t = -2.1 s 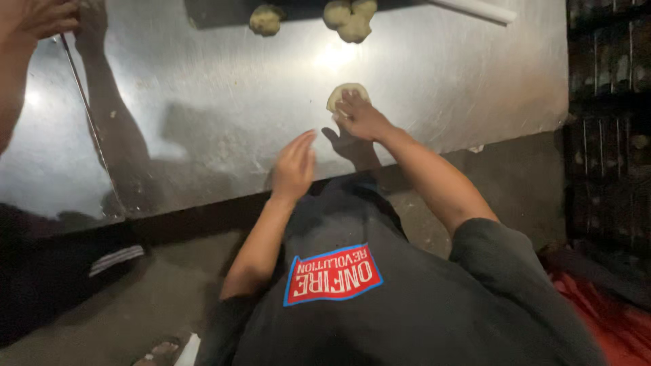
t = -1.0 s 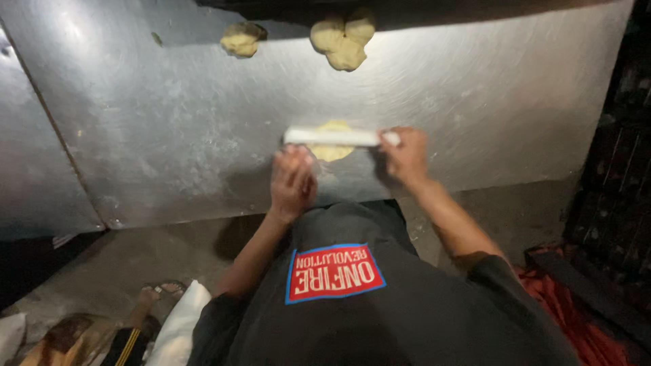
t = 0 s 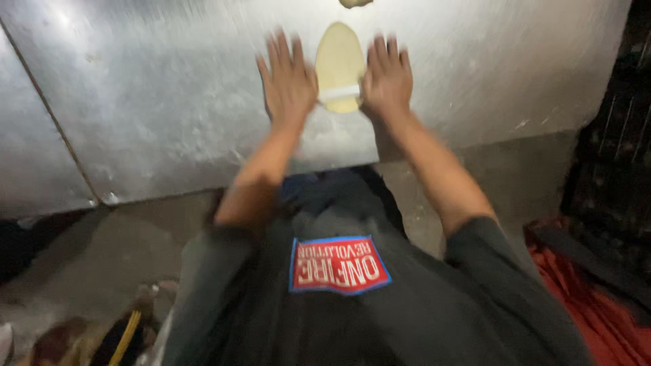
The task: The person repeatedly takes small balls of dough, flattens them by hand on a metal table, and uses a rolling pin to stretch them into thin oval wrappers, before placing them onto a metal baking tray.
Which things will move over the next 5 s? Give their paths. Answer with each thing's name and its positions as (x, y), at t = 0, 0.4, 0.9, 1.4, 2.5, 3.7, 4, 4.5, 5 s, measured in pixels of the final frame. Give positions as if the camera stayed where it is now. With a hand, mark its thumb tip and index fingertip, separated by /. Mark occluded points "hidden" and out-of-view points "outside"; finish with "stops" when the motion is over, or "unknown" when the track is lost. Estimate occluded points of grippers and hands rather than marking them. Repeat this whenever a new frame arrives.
white rolling pin: (339, 93) (344, 141) (341, 49) (345, 77) (338, 9) stops
pale yellow dough piece: (339, 67) (339, 67) (339, 67) (339, 67) (349, 82) outside outside outside outside
left hand: (308, 69)/(293, 41) (326, 143)/(311, 118) (298, 19)/outside (319, 78)/(307, 52) (329, 52)/(322, 44) outside outside outside (261, 75)/(252, 71)
right hand: (368, 73)/(374, 48) (372, 131)/(367, 118) (366, 62)/(367, 39) (364, 87)/(362, 65) (341, 56)/(340, 34) outside outside outside outside

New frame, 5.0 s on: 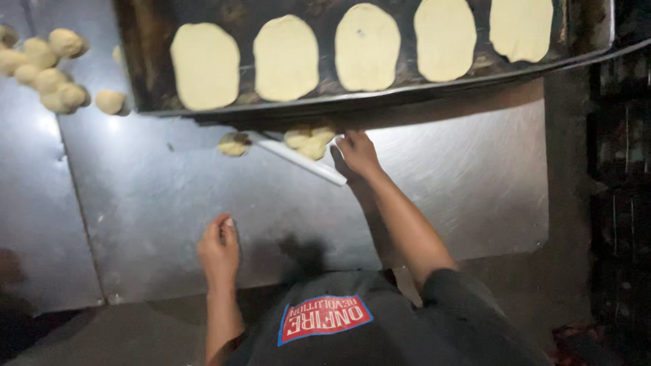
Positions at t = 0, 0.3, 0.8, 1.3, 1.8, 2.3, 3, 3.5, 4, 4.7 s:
white rolling pin: (298, 159) (298, 159) (298, 159) (298, 159) (298, 159) (298, 159) (284, 177) (289, 212) (293, 249) (295, 228)
pale yellow dough piece: (323, 135) (347, 128) (305, 221) (290, 209) (290, 225) (300, 212) (299, 197) stops
left hand: (228, 219)/(224, 214) (237, 242)/(237, 232) (218, 271)/(218, 262) (217, 275)/(216, 266) (261, 251)/(262, 239) (292, 263)/(290, 238) (259, 166)/(252, 148) (260, 187)/(248, 168) (276, 257)/(263, 238) (271, 230)/(263, 208)
right hand: (337, 140)/(342, 133) (368, 123)/(368, 127) (311, 226)/(307, 207) (286, 231)/(282, 206) (264, 244)/(272, 218) (323, 228)/(322, 221) (299, 182)/(295, 164) (309, 187)/(315, 170) (317, 253)/(312, 239) (317, 235)/(315, 220)

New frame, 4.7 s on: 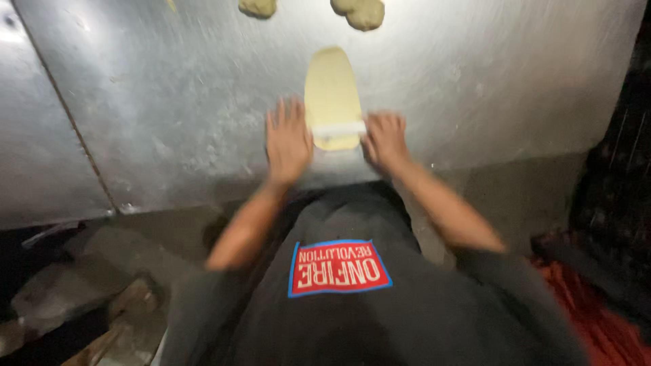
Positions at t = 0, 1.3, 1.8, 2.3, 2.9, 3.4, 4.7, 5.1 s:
white rolling pin: (337, 129) (339, 31) stops
pale yellow dough piece: (333, 98) (333, 119) (347, 85) outside outside outside stops
pale yellow dough piece: (365, 13) (365, 13) (365, 13) (365, 13) (365, 13) (365, 13) (339, 119) (340, 124)
left hand: (310, 131)/(299, 103) (321, 75)/(314, 72) (332, 46)/(337, 21) outside outside outside (278, 190)/(271, 168) (334, 151)/(327, 127)
right hand: (362, 137)/(362, 118) (329, 72)/(334, 61) (383, 42)/(360, 35) outside outside outside (326, 152)/(333, 116) (318, 145)/(319, 121)

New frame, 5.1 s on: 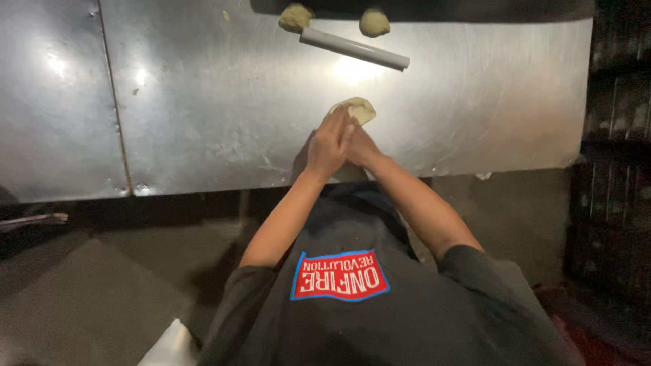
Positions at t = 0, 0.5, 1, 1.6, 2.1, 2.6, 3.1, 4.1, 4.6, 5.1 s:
white rolling pin: (354, 49) (347, 56) (347, 90) (347, 112) (348, 151) (347, 88) (352, 105) (351, 35) stops
pale yellow dough piece: (353, 113) (353, 126) (356, 98) (356, 98) (356, 98) (356, 98) (356, 98) (356, 101) outside hidden
left hand: (350, 127)/(345, 106) (358, 174)/(356, 150) (322, 77)/(312, 56) (325, 71)/(316, 49) (332, 153)/(320, 129) (324, 50)/(317, 33) (332, 97)/(324, 73) (350, 83)/(347, 79) (417, 3)/outside unknown
right hand: (331, 140)/(332, 121) (379, 71)/(382, 47) (371, 90)/(368, 72) (381, 88)/(386, 72) (379, 149)/(375, 138) (377, 92)/(376, 74) (378, 105)/(373, 91) (355, 85)/(355, 69) (444, 5)/(426, 7) unknown

